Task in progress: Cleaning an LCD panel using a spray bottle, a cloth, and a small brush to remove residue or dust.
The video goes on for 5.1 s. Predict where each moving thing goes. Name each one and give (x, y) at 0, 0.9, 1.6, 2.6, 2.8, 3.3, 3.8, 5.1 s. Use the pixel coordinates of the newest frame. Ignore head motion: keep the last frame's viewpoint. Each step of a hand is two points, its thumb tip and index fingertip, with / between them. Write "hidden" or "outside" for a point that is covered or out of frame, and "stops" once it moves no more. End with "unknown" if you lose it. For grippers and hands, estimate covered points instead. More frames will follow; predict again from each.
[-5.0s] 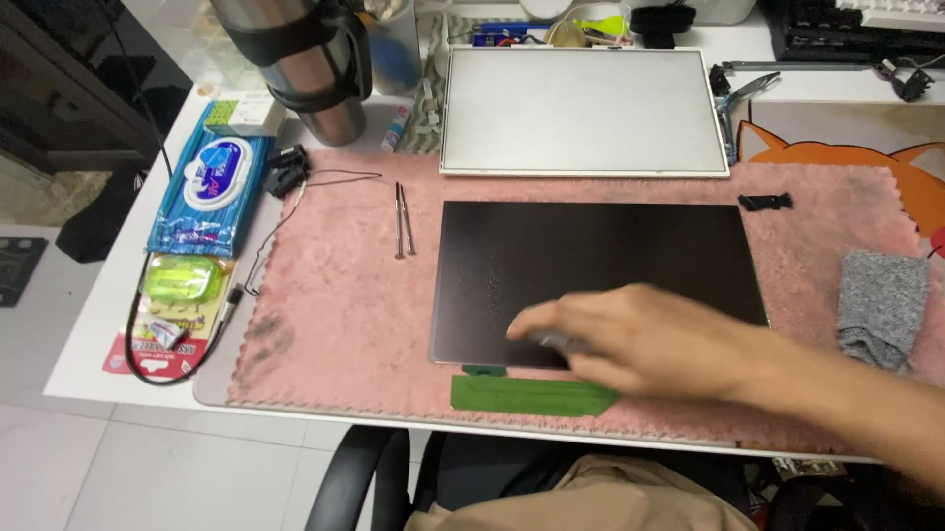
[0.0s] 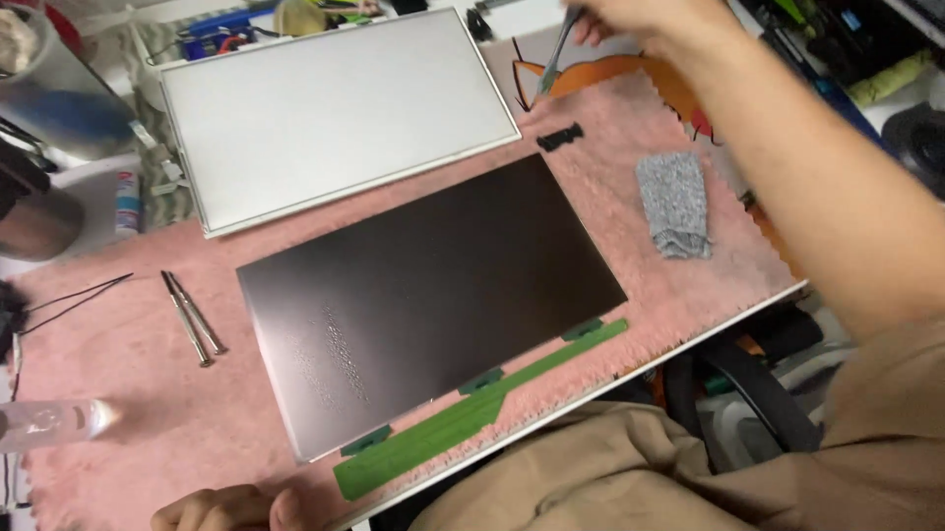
blue and gray toothbrush: (563, 40) (496, 241) (350, 325) (324, 315) (318, 275) (315, 268) (295, 234) (339, 189)
right hand: (563, 4)/(562, 23) (468, 296)/(451, 274) (340, 385)/(316, 385) (319, 368)/(297, 366) (310, 339)/(289, 333) (306, 330)/(285, 321) (284, 284)/(265, 270) (320, 237)/(307, 221)

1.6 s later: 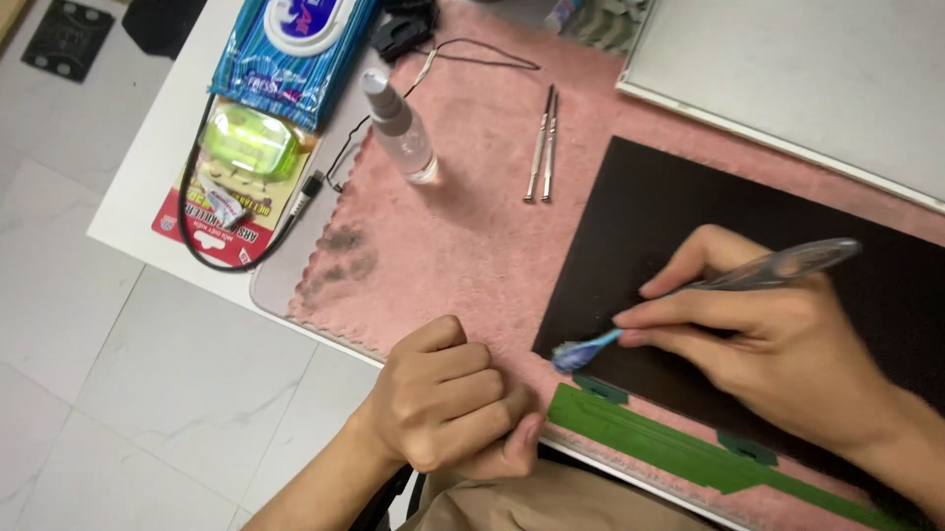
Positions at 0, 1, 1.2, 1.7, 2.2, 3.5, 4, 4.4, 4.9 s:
blue and gray toothbrush: (706, 296) (686, 264) (717, 220) (720, 210) (721, 156) (810, 146) (810, 169) (779, 204) (790, 200)
left hand: (537, 412)/(516, 405) (544, 397)/(523, 397) (555, 393)/(537, 391) (564, 388)/(551, 377) stops
right hand: (631, 332)/(616, 314) (627, 301)/(615, 283) (639, 268)/(632, 246) (646, 257)/(638, 233) (653, 193)/(655, 166) (722, 175)/(731, 150) (720, 204)/(726, 179) (708, 240)/(706, 216) (708, 252)/(705, 232)

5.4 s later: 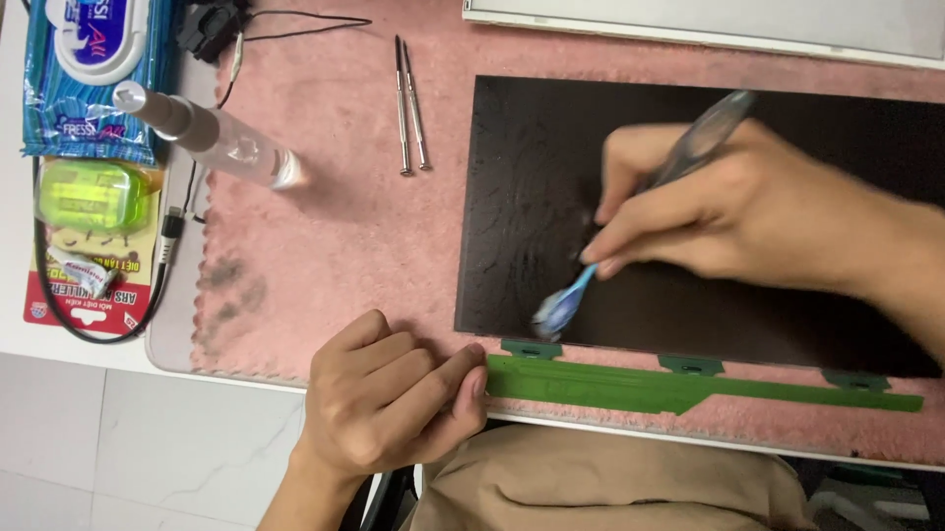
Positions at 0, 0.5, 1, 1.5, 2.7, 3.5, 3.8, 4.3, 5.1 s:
blue and gray toothbrush: (647, 204) (689, 147) (719, 202) (704, 150) (708, 42) (811, 50) (804, 83) (833, 104) (826, 173)
right hand: (602, 261)/(584, 250) (628, 224)/(615, 209) (662, 259)/(641, 252) (645, 208)/(637, 187) (654, 99)/(642, 63) (732, 103)/(736, 72) (731, 133)/(735, 103) (729, 171)/(733, 141) (726, 245)/(716, 222)

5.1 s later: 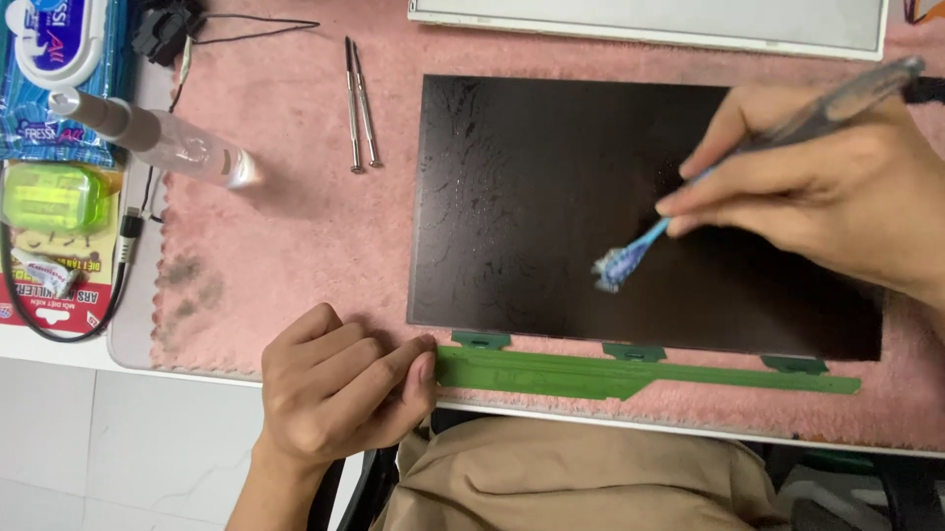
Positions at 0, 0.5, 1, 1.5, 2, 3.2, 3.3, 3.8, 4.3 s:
blue and gray toothbrush: (750, 159) (711, 217) (739, 217) (798, 163) (825, 122) (790, 46) (821, 28) (807, 49) (865, 64)
left hand: (425, 351)/(425, 352) (426, 351)/(424, 354) (426, 353)/(423, 353) (425, 354)/(423, 351) (424, 358)/(422, 354) (418, 345)/(424, 342) (417, 344)/(423, 340) (415, 343)/(422, 338) (496, 424)/(511, 410)
right hand: (664, 232)/(653, 210) (657, 273)/(635, 264) (690, 264)/(665, 253) (714, 226)/(701, 211) (734, 197)/(721, 163) (719, 98)/(723, 70) (727, 93)/(730, 67) (728, 97)/(734, 71) (775, 113)/(794, 83)

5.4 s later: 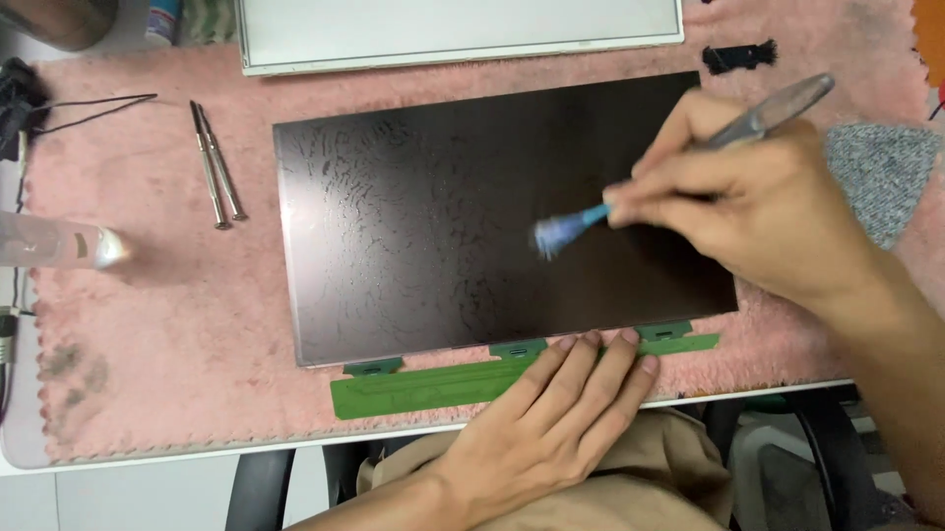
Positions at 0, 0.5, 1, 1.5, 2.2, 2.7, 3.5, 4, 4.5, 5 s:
blue and gray toothbrush: (685, 164) (699, 187) (724, 197) (777, 203) (734, 178) (726, 107) (722, 46) (759, 39) (811, 28) (829, 57)
left hand: (615, 411)/(650, 362) (613, 411)/(650, 360) (611, 412)/(648, 355) (612, 412)/(648, 359) (616, 421)/(651, 365) (615, 427)/(648, 361) (616, 404)/(650, 362) (623, 401)/(652, 362) (629, 397)/(654, 355) (629, 389)/(655, 352)
right hand: (613, 194)/(618, 177) (624, 230)/(624, 211) (645, 260)/(632, 239) (691, 260)/(679, 238) (680, 220)/(667, 200) (668, 160)/(664, 138) (663, 106)/(664, 80) (702, 100)/(703, 84) (735, 90)/(738, 73) (756, 117)/(758, 106)

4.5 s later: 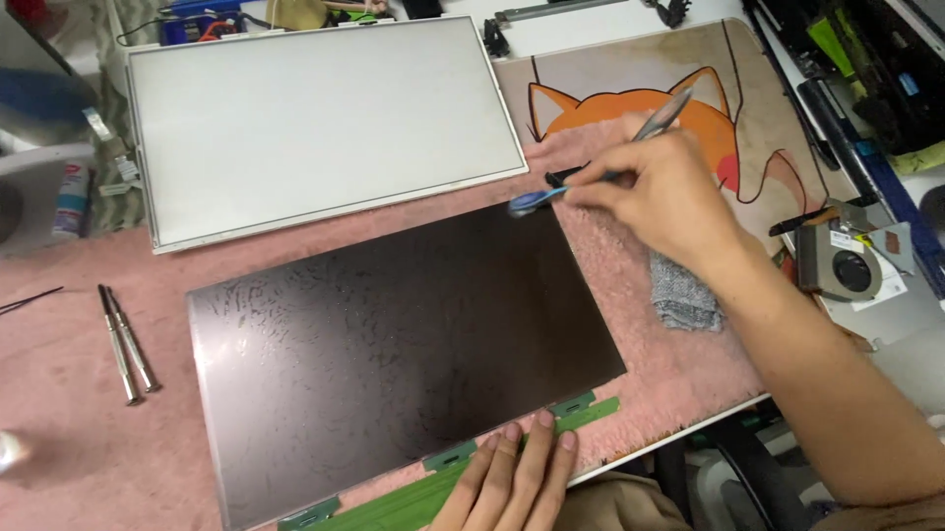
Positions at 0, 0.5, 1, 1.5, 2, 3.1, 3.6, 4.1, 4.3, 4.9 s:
blue and gray toothbrush: (608, 158) (626, 175) (650, 208) (671, 243) (681, 261) (678, 285) (755, 240) (731, 358) (728, 365) (733, 391)
left hand: (558, 477)/(568, 431) (555, 469)/(568, 429) (557, 480)/(572, 429) (559, 498)/(576, 438) (564, 485)/(576, 437) (566, 496)/(577, 439) (557, 509)/(576, 442) outside/(469, 504) outside/(456, 520) outside/(462, 524)
right hand: (574, 203)/(573, 190) (594, 220)/(593, 211) (607, 256)/(604, 234) (617, 289)/(618, 269) (636, 313)/(626, 294) (641, 336)/(632, 318) (678, 267)/(682, 253) (660, 389)/(661, 372) (658, 395)/(660, 378) (654, 404)/(659, 387)

